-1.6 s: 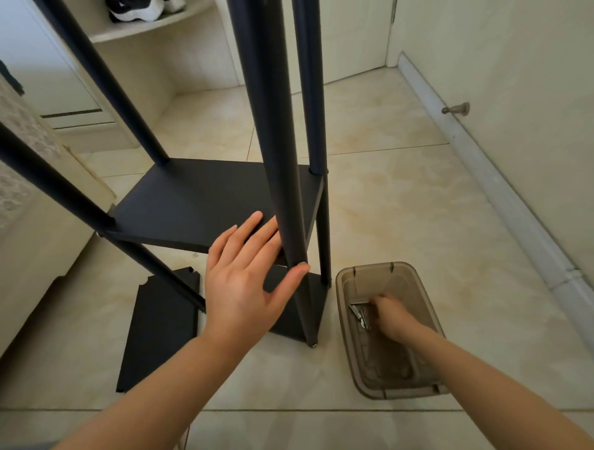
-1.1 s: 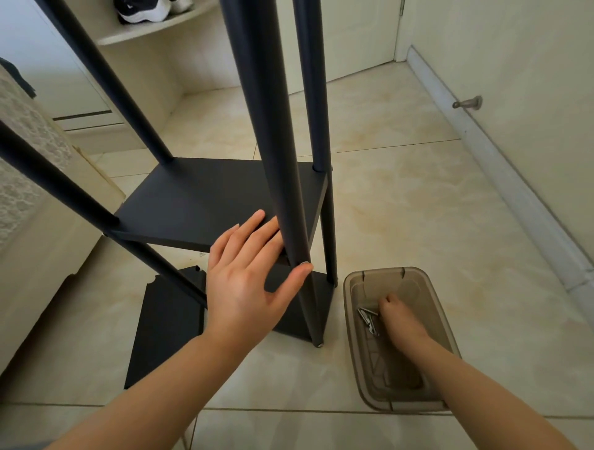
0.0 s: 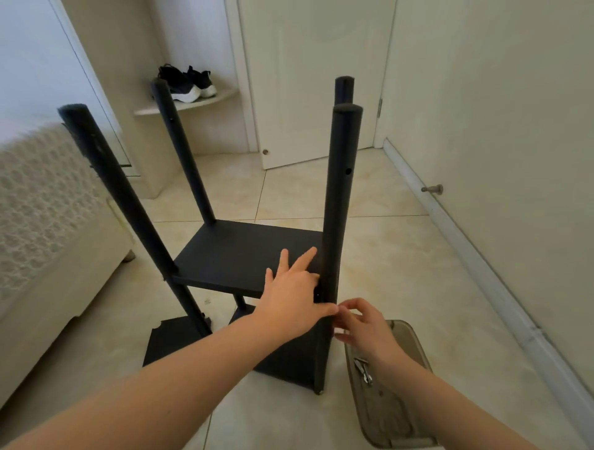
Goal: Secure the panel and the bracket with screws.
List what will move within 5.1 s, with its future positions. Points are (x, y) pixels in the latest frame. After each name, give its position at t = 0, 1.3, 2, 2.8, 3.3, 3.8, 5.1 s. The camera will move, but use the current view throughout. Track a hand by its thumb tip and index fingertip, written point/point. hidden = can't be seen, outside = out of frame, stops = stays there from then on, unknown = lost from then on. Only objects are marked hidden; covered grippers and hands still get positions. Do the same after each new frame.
black shelf rack with four poles: (255, 258) (197, 232) (184, 279) (159, 319) (156, 325) stops
left hand: (337, 304)/(328, 287) (214, 226)/(212, 217) (190, 259)/(189, 241) (138, 326)/(141, 302) (136, 332)/(125, 365) (137, 324)/(154, 273) (146, 329)/(161, 290)
right hand: (337, 304)/(334, 307) (251, 241)/(251, 243) (237, 250)/(239, 251) (185, 298)/(187, 300) (180, 306)/(180, 308) (177, 306)/(182, 307) (155, 328)/(149, 332)

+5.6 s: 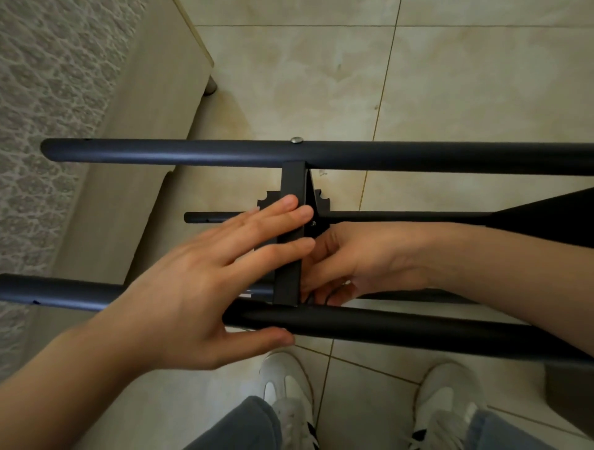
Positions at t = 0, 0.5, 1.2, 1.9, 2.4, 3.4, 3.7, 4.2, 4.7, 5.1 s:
right hand: (292, 290)/(289, 295) (292, 291)/(291, 296) (284, 288)/(293, 299) (295, 292)/(297, 296) (296, 292)/(294, 294) (288, 283)/(295, 295) (286, 279)/(297, 297) (290, 283)/(289, 292) (287, 272)/(299, 291) (290, 274)/(293, 288)

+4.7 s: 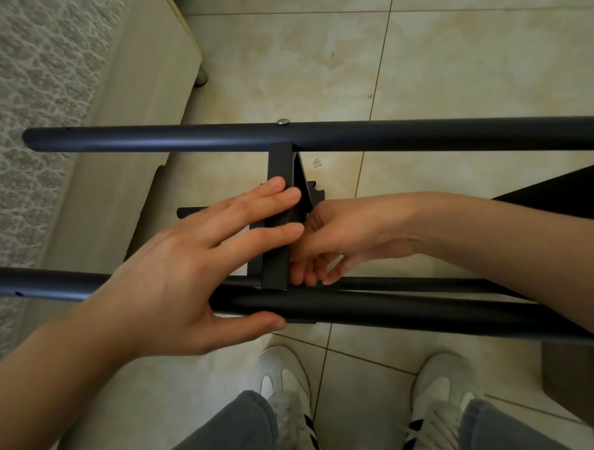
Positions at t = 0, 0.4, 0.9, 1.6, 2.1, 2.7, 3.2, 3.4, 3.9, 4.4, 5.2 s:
black shelf rack with four poles: (277, 263) (277, 261) (277, 261) (278, 259) (278, 252) (280, 244) (287, 269) (283, 273) (280, 262) (250, 228) hidden
left hand: (287, 313)/(300, 220) (287, 313)/(300, 220) (288, 313)/(301, 220) (288, 309)/(301, 219) (288, 302)/(299, 214) (288, 284)/(294, 207) (269, 290)/(274, 234) (230, 298)/(223, 282) (188, 255)/(199, 249) (101, 187)/(120, 169) unknown
right hand: (279, 264)/(290, 283) (281, 266)/(284, 279) (284, 277)/(287, 287) (281, 272)/(277, 282) (287, 269)/(293, 275) (297, 261)/(286, 269) (344, 295)/(315, 262) (358, 292)/(334, 269) (368, 284)/(342, 266) (370, 246)/(339, 219) outside

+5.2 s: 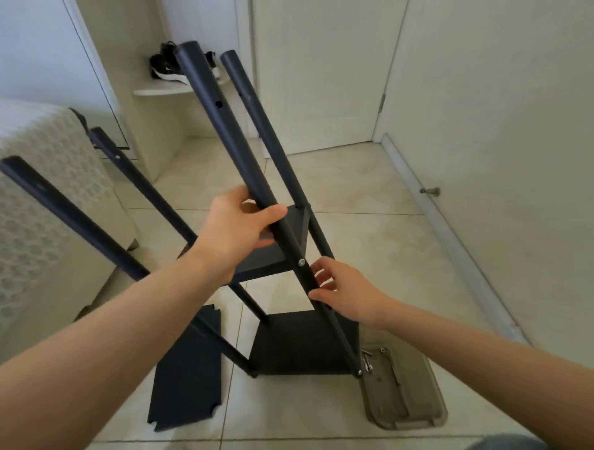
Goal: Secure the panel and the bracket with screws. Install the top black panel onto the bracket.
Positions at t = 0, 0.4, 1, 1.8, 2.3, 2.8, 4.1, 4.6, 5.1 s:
black shelf rack with four poles: (269, 252) (285, 251) (230, 260) (261, 270) (264, 267) (282, 268) (296, 268) stops
black panel with notched corners: (188, 369) (188, 369) (188, 369) (188, 369) (188, 369) (188, 369) (188, 369) (188, 369) (175, 363)
left hand: (281, 206)/(273, 190) (307, 198)/(296, 186) (320, 222)/(312, 206) (364, 272)/(359, 259) (300, 310)/(303, 265) (315, 306)/(321, 267) (160, 348)/(175, 336) (135, 375)/(144, 362) (155, 417)/(149, 395)
right hand: (305, 289)/(306, 272) (327, 282)/(324, 267) (319, 300)/(317, 282) (341, 317)/(338, 308) (340, 273)/(339, 258) (365, 272)/(366, 265) (254, 354)/(257, 344) (212, 376)/(221, 382) (205, 399)/(215, 395)

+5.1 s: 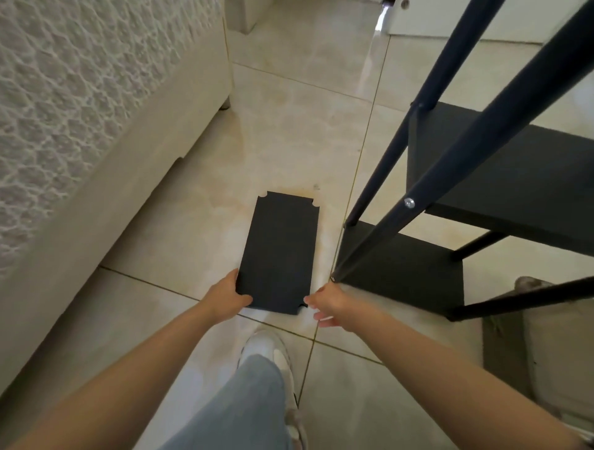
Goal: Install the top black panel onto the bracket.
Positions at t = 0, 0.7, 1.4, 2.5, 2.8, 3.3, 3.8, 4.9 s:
black panel with notched corners: (279, 251) (278, 252) (311, 238) outside outside hidden hidden outside
left hand: (250, 298)/(242, 273) (247, 273)/(238, 269) (221, 189)/(209, 202) (544, 246)/(455, 230) unknown
right hand: (304, 298)/(312, 298) (295, 289)/(306, 288) (435, 262)/(424, 262) outside unknown

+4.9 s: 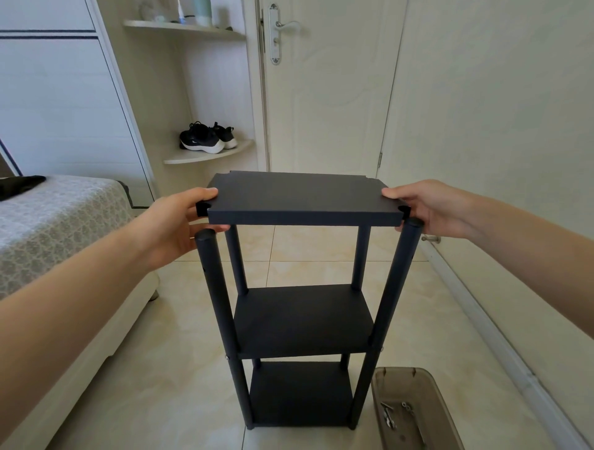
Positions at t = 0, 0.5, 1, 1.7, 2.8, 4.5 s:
left hand: (217, 189)/(219, 195) (222, 189)/(235, 204) (226, 184)/(231, 193) (225, 186)/(227, 198) (225, 174)/(223, 189) (221, 179)/(222, 193)

